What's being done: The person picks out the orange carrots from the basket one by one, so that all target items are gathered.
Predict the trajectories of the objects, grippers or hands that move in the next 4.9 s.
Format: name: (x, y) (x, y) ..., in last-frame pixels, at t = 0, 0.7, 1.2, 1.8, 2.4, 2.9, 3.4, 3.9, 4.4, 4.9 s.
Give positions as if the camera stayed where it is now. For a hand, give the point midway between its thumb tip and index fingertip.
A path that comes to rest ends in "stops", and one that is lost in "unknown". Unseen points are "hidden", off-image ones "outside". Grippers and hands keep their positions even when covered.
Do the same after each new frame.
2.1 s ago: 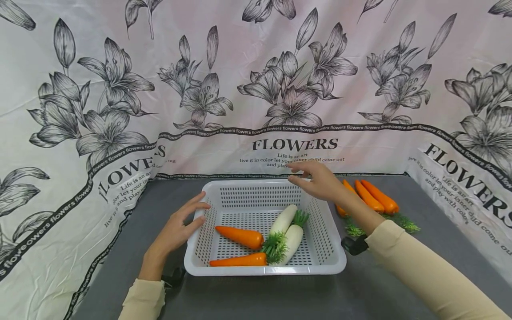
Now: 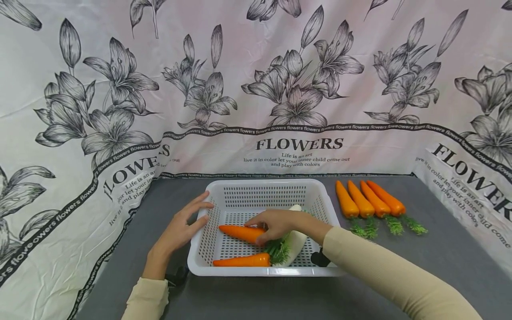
orange carrot: (245, 234) (246, 225) (260, 206) (299, 184) (337, 180) (376, 180) (399, 188) (402, 195) stops
right hand: (254, 233) (256, 222) (272, 205) (310, 186) (347, 182) (382, 182) (404, 189) (409, 196) stops

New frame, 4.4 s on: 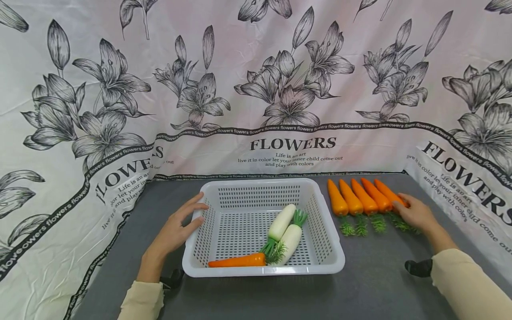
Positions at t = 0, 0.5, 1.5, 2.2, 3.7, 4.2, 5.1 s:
orange carrot: (240, 260) (240, 260) (240, 260) (240, 260) (240, 260) (239, 261) (239, 242)
right hand: (398, 196) (401, 196) (360, 160) (295, 167) (250, 255) (251, 260) (251, 238)

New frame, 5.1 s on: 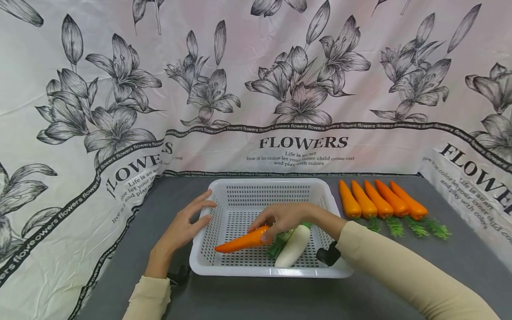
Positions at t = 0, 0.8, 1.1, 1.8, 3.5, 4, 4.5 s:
orange carrot: (246, 242) (283, 203) (304, 192) (347, 176) (423, 197) stops
right hand: (259, 238) (296, 201) (317, 192) (357, 178) (432, 199) unknown

